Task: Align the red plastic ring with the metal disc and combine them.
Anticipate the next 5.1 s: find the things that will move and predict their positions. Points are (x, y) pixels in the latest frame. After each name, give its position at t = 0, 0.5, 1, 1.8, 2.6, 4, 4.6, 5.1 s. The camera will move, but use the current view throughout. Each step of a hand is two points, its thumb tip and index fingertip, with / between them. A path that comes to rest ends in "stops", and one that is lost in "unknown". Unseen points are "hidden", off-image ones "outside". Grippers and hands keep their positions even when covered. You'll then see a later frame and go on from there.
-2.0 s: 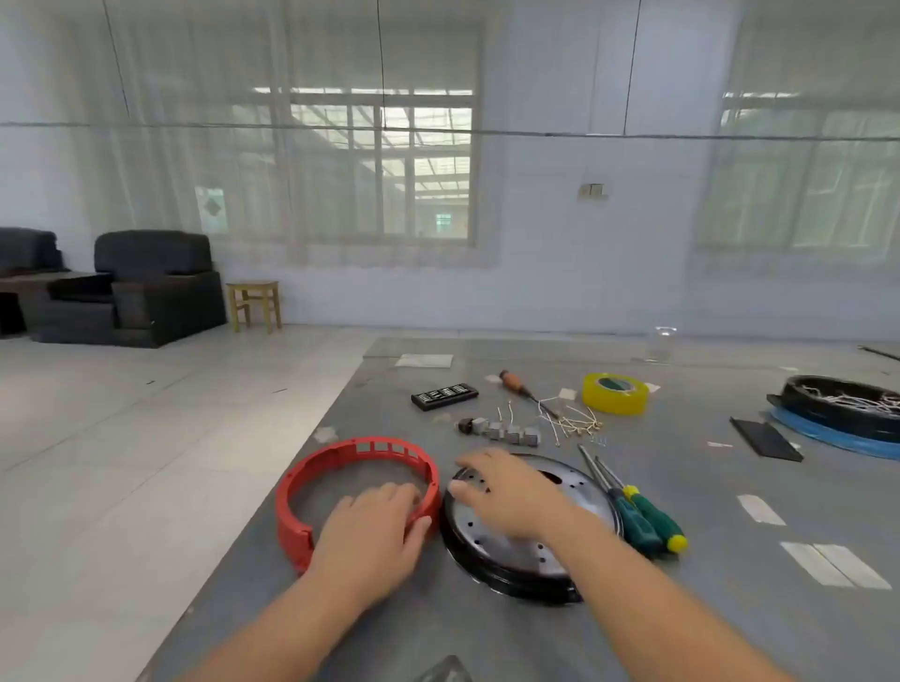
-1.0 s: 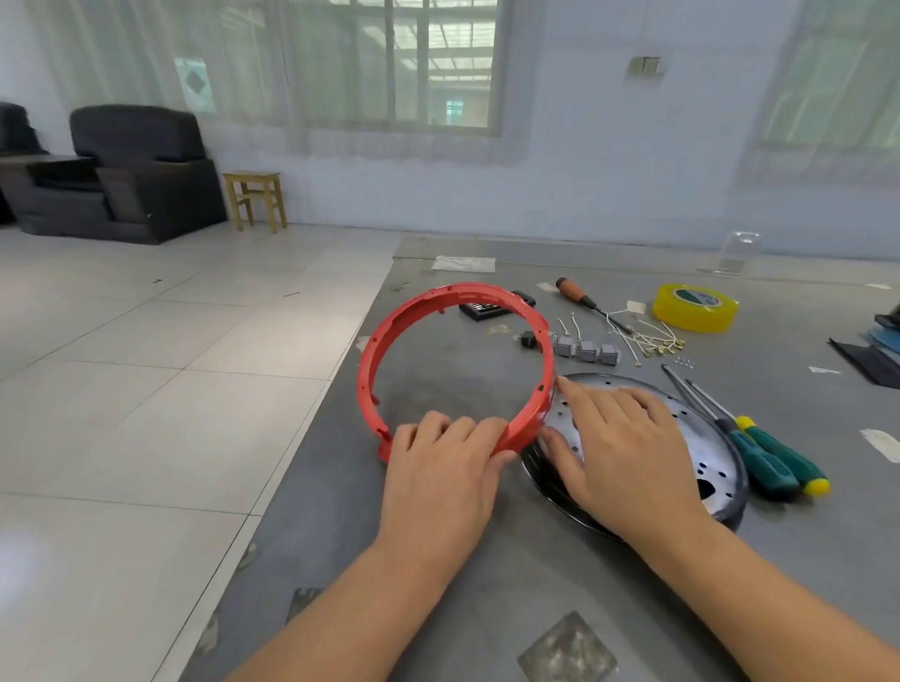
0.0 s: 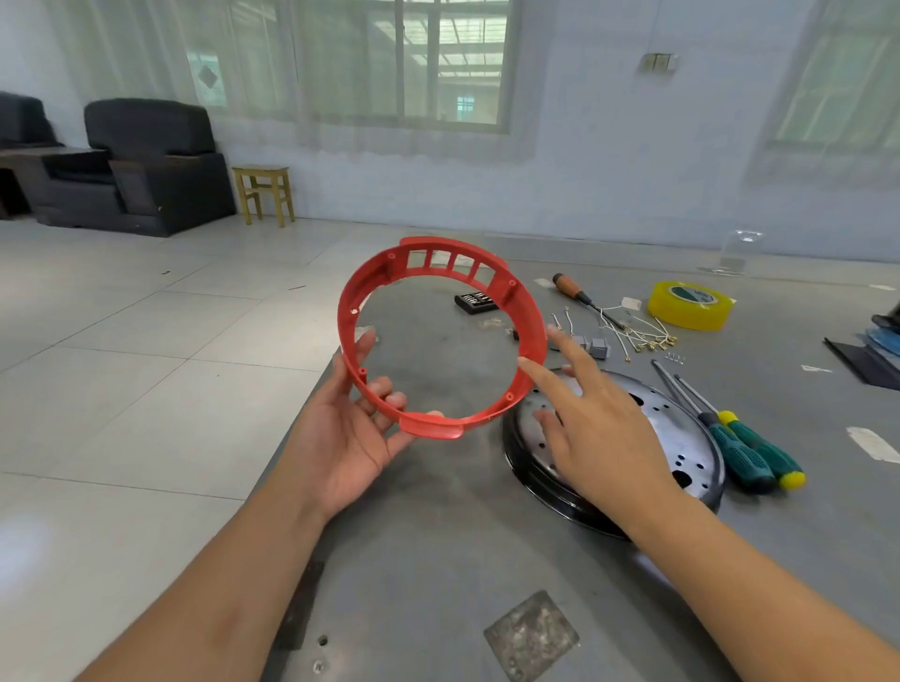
red plastic ring: (442, 337) (477, 330) (458, 338) (418, 405) (429, 403) (512, 457) stops
black-rimmed metal disc: (613, 450) (613, 450) (613, 450) (613, 450) (612, 438) (519, 353) (477, 306) (482, 322)
left hand: (358, 349)/(384, 335) (383, 350)/(383, 356) (381, 404)/(372, 372) (352, 414)/(358, 383) (456, 443)/(467, 423) (399, 399)/(426, 340) (417, 361)/(398, 343) (421, 363)/(433, 349)
right hand: (544, 413)/(530, 363) (562, 416)/(536, 402) (504, 423)/(502, 387) (422, 471)/(433, 441) (545, 485)/(585, 438) (554, 451)/(647, 336) (534, 422)/(541, 361) (542, 422)/(556, 407)

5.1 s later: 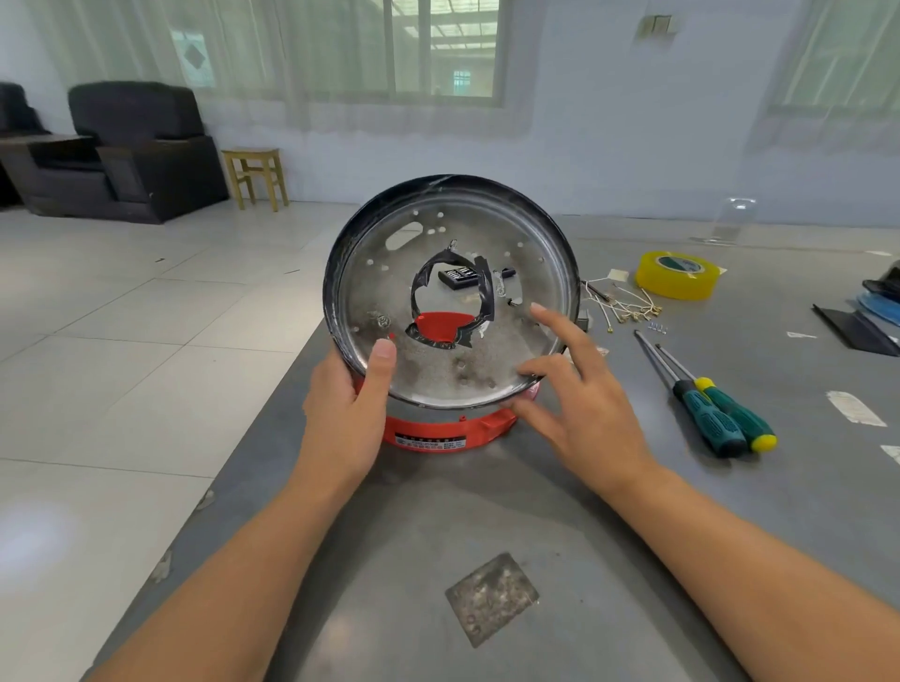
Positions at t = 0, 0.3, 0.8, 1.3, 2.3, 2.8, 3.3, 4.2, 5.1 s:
red plastic ring: (447, 422) (447, 422) (447, 422) (447, 422) (447, 422) (487, 444) (490, 555) (481, 523) (465, 508)
black-rimmed metal disc: (451, 293) (445, 306) (459, 330) (455, 345) (458, 350) (466, 362) (466, 410) (467, 423) (465, 422)
left hand: (381, 333)/(395, 319) (376, 349)/(358, 316) (473, 410)/(479, 369) (473, 412)/(456, 392) (484, 426)/(470, 370) (484, 441)/(475, 384) (486, 515)/(478, 432) (484, 537)/(471, 463) (484, 532)/(469, 460)
right hand: (510, 391)/(526, 376) (495, 400)/(516, 386) (500, 407)/(524, 389) (496, 408)/(522, 394) (553, 401)/(557, 408) (533, 429)/(512, 435) (546, 491)/(524, 494) (514, 516)/(527, 482) (525, 502)/(534, 496)

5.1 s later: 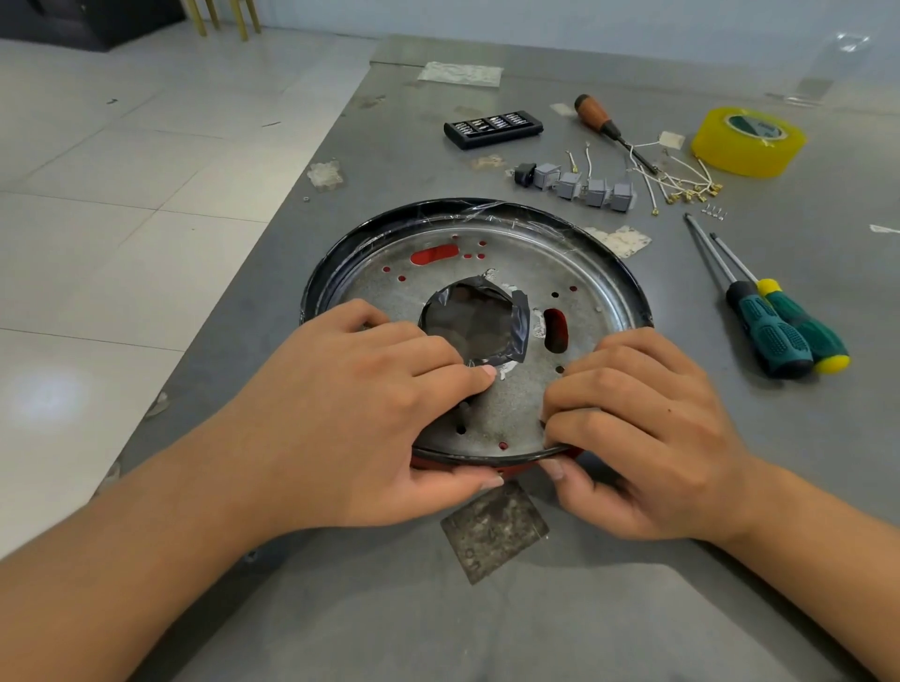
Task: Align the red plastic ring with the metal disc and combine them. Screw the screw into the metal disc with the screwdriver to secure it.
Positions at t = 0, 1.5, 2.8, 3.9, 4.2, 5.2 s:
red plastic ring: (475, 465) (473, 470) (515, 450) (527, 363) stops
black-rimmed metal disc: (475, 330) (478, 332) (477, 324) (483, 261) stops
left hand: (492, 467)/(476, 374) (490, 471)/(490, 409) (497, 467)/(480, 436) (528, 368)/(509, 351) (528, 369)/(506, 349) (530, 367)/(506, 342)
right hand: (543, 429)/(553, 421) (541, 432)/(549, 422) (640, 349)/(602, 311) (713, 224)/(727, 216) (710, 217)/(721, 217) (561, 247)/(551, 238)

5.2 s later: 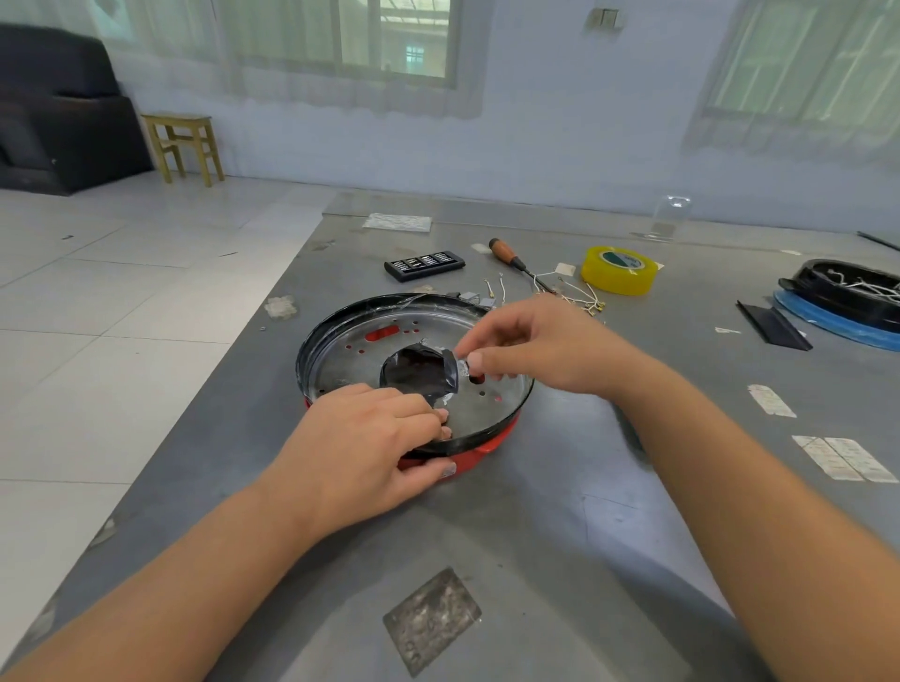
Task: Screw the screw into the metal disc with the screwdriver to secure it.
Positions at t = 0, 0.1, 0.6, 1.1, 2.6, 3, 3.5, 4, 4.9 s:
small silver screw: (463, 364) (456, 385) (454, 405) hidden hidden (449, 437) stops
left hand: (454, 462)/(437, 442) (452, 460)/(434, 443) (452, 462)/(432, 445) (452, 463)/(419, 447) (452, 460)/(414, 449) (452, 461)/(414, 448) (454, 465)/(432, 431) (455, 467)/(454, 440) (464, 464)/(463, 437)
right hand: (471, 363)/(462, 356) (459, 379)/(457, 375) (457, 401)/(450, 399) (450, 423)/(448, 422) (443, 440)/(447, 430) (446, 431)/(444, 430) (448, 362)/(456, 370) (656, 361)/(657, 366) (673, 384)/(669, 373)

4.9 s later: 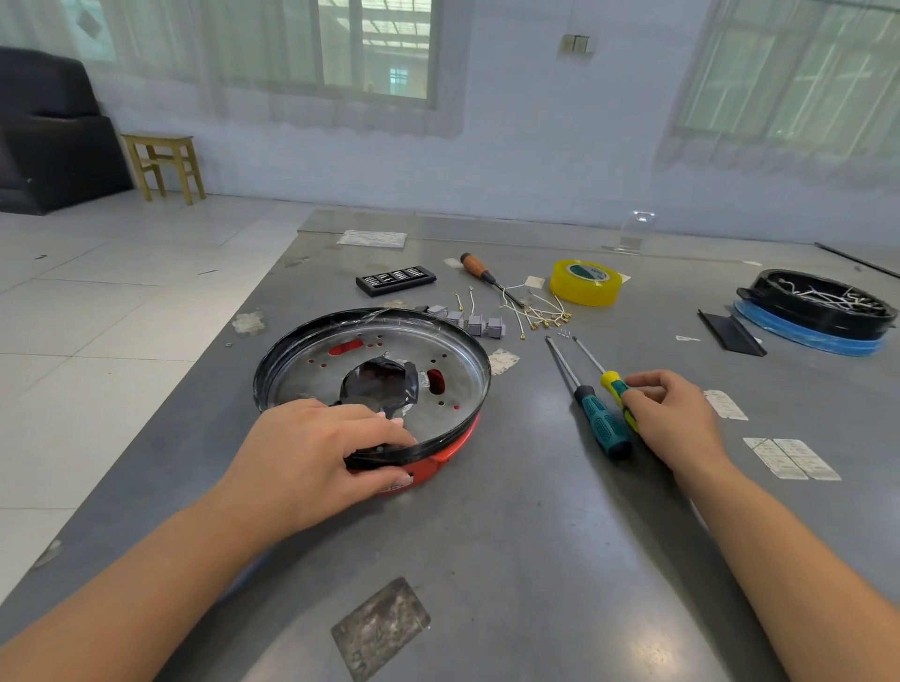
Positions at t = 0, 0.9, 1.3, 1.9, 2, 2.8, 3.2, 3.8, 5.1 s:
green and yellow screwdriver: (620, 392) (474, 317) (461, 302) (416, 305) (408, 307) (432, 297) (427, 309) (422, 314) (419, 338)
left hand: (414, 472)/(417, 446) (410, 470)/(412, 445) (410, 474)/(412, 444) (410, 470)/(413, 446) (411, 470)/(413, 445) (409, 475)/(387, 445) (409, 473)/(388, 450) (411, 473)/(400, 450) (407, 472)/(400, 446)
right hand: (627, 390)/(623, 380) (497, 300)/(516, 273) (464, 243)/(471, 208) (405, 294)/(424, 207) (403, 305)/(415, 201) (421, 286)/(444, 194) (413, 295)/(432, 205) (411, 302)/(425, 210) (421, 247)/(352, 200)

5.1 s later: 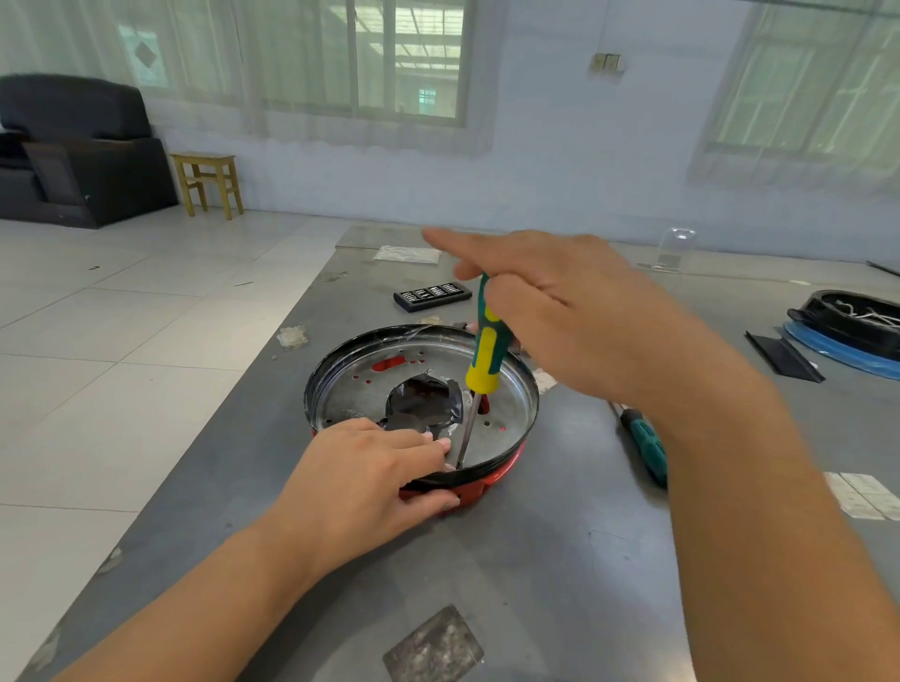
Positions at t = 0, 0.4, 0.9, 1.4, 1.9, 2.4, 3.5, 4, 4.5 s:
green and yellow screwdriver: (487, 361) (486, 360) (471, 363) (471, 369) (473, 369) (467, 369) (464, 369) (479, 369) (475, 368)
right hand: (491, 270)/(422, 222) (484, 274)/(453, 244) (443, 271)/(428, 263) (432, 275)/(434, 260) (434, 258)/(445, 286) (441, 245)/(459, 294) (432, 271)/(430, 275) (438, 264)/(475, 288) (439, 270)/(450, 288)

